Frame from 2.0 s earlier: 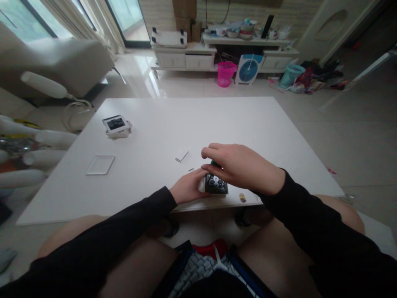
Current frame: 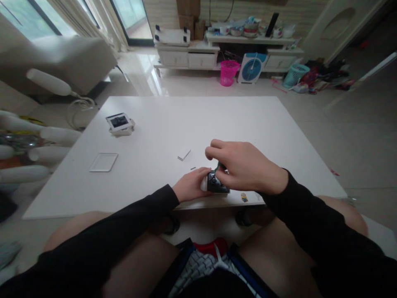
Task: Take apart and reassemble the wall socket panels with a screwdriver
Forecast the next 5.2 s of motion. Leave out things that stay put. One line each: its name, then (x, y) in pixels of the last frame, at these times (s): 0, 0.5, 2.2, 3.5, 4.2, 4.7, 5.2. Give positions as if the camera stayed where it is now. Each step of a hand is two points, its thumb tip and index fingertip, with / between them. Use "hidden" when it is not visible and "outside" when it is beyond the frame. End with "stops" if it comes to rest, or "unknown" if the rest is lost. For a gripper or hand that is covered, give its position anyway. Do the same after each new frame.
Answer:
green-handled screwdriver: (220, 167) (218, 167) (215, 166) (218, 162) (217, 165) (216, 162) (255, 154)
right hand: (217, 165)/(211, 163) (213, 165)/(207, 162) (208, 166)/(205, 162) (211, 163)/(215, 160) (214, 167)/(209, 161) (216, 171)/(210, 167) (252, 143)/(255, 139)

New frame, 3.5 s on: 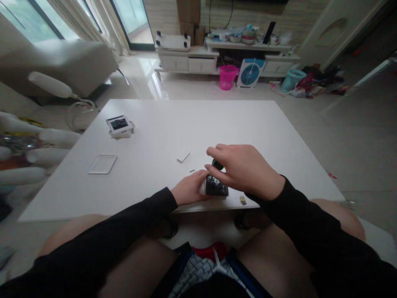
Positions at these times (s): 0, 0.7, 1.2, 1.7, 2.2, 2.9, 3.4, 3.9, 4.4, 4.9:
green-handled screwdriver: (216, 165) (216, 168) (215, 166) (253, 158) (234, 181) (221, 188) stops
black wall socket body: hidden (216, 185) (216, 185) (216, 185) (212, 185) (209, 189) stops
right hand: (210, 166)/(214, 163) (213, 170)/(208, 164) (215, 175)/(209, 170) (250, 146)/(253, 143) (223, 190)/(219, 174) (217, 198)/(209, 181) (215, 200)/(208, 182) stops

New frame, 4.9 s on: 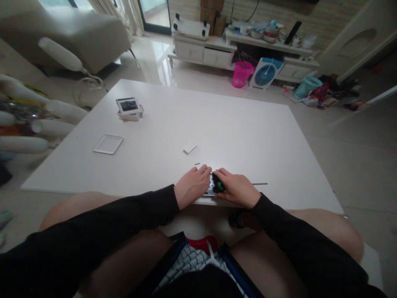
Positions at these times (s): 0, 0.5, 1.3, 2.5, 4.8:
green-handled screwdriver: (223, 185) (223, 185) (222, 185) (234, 167) (225, 171)
left hand: (207, 182)/(205, 182) (205, 180)/(202, 181) (204, 180)/(203, 183) (209, 198)/(212, 179) (211, 196)/(213, 180)
right hand: (217, 194)/(213, 176) (217, 194)/(214, 177) (216, 193)/(214, 177) (237, 166)/(243, 152) (214, 170)/(225, 170)

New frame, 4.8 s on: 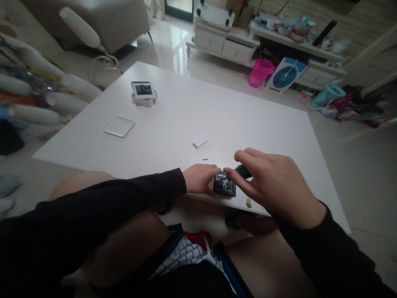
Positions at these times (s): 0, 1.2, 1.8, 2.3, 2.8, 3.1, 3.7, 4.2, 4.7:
green-handled screwdriver: (241, 171) (237, 170) (235, 171) (234, 171) (245, 157) (249, 164) (226, 180) stops
black wall socket body: (225, 184) hidden (224, 184) (224, 184) (225, 184) (218, 180) (214, 180) stops
right hand: (230, 169)/(240, 170) (231, 166)/(231, 167) (232, 171)/(227, 166) (233, 174)/(227, 169) (244, 157)/(243, 145) (237, 169)/(237, 162) (222, 189)/(220, 173) stops

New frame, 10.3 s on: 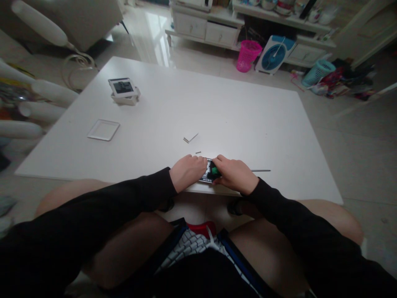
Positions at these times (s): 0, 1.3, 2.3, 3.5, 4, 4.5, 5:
left hand: (203, 166)/(200, 168) (203, 166)/(198, 166) (200, 164)/(201, 166) (201, 163)/(201, 163) (197, 157)/(197, 157) (194, 152)/(195, 153) (199, 153)/(197, 156)

